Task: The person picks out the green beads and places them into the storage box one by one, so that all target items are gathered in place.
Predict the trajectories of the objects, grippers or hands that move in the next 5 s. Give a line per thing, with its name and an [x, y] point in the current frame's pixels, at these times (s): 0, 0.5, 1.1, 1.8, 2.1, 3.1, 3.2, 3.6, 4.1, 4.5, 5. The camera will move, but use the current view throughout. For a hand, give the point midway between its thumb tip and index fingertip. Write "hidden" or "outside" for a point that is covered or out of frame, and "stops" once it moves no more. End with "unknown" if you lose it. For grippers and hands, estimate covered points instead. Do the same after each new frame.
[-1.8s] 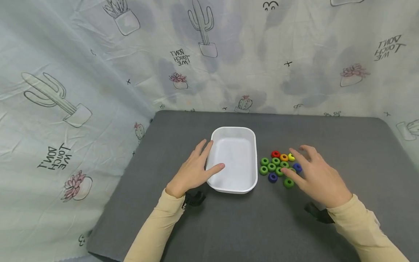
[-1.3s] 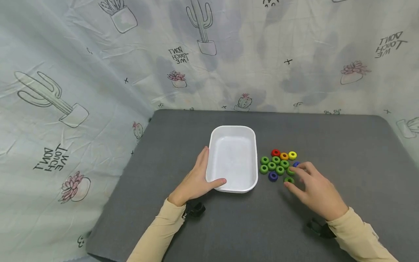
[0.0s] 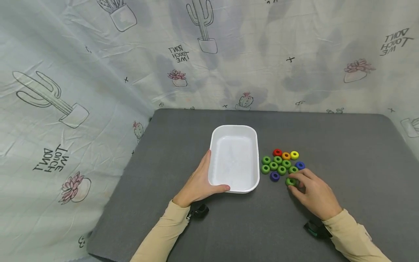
green bead: [291, 182] [291, 182] [292, 178] [255, 155] [238, 143] [222, 142] stops
right hand: [288, 185] [288, 185] [289, 181] [254, 158] [236, 145] [219, 142] [219, 144] [219, 145] [219, 143] stops

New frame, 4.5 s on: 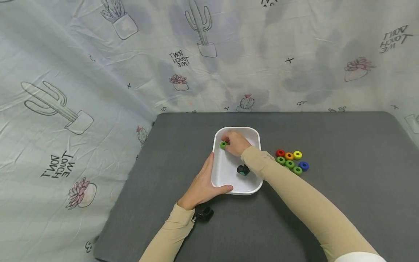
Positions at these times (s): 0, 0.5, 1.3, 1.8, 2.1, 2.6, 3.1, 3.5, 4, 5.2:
green bead: [285, 170] [285, 170] [285, 170] [285, 170] [285, 170] [285, 170] [285, 170] [284, 172] [287, 181] [279, 170]
right hand: [222, 144] [222, 143] [229, 143] [247, 154] [260, 159] [276, 169] [280, 176] [280, 177] [284, 183] [277, 173]

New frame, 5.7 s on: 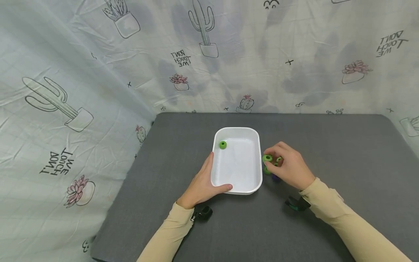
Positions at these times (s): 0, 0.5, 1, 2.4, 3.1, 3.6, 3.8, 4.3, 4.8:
green bead: [267, 158] [253, 146] [237, 138] [231, 144] stops
right hand: [265, 161] [250, 148] [234, 140] [227, 144] [228, 141] [229, 140] [233, 143] [252, 152] [273, 163]

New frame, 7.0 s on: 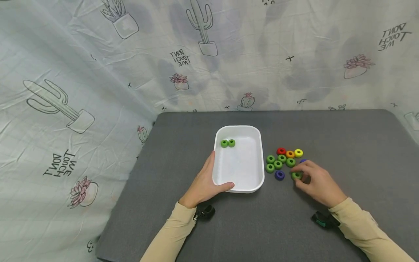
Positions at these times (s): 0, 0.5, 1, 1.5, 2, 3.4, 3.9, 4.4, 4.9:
green bead: [296, 175] [290, 176] [277, 168] [261, 157] [247, 150] [224, 145] [224, 148] stops
right hand: [292, 178] [287, 178] [276, 171] [259, 160] [246, 151] [223, 146] [221, 149] [222, 151] [224, 144]

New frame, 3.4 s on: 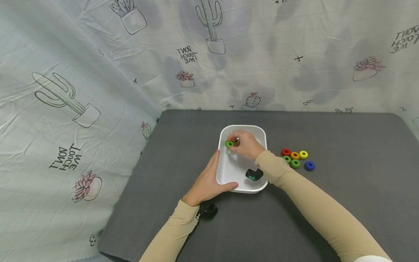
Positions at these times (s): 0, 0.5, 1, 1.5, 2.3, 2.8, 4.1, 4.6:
right hand: [227, 146] [225, 148] [226, 151] [228, 143] [235, 135] [246, 140] [287, 154] [293, 161]

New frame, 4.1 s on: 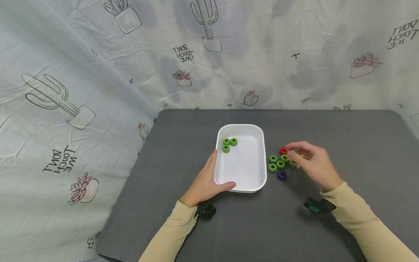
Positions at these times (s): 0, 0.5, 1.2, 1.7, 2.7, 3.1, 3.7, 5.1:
green bead: [293, 163] [293, 163] [294, 162] [292, 168] [293, 170] [293, 169] [295, 172] [295, 163]
right hand: [286, 152] [291, 159] [291, 164] [289, 170] [291, 172] [291, 171] [292, 173] [292, 165]

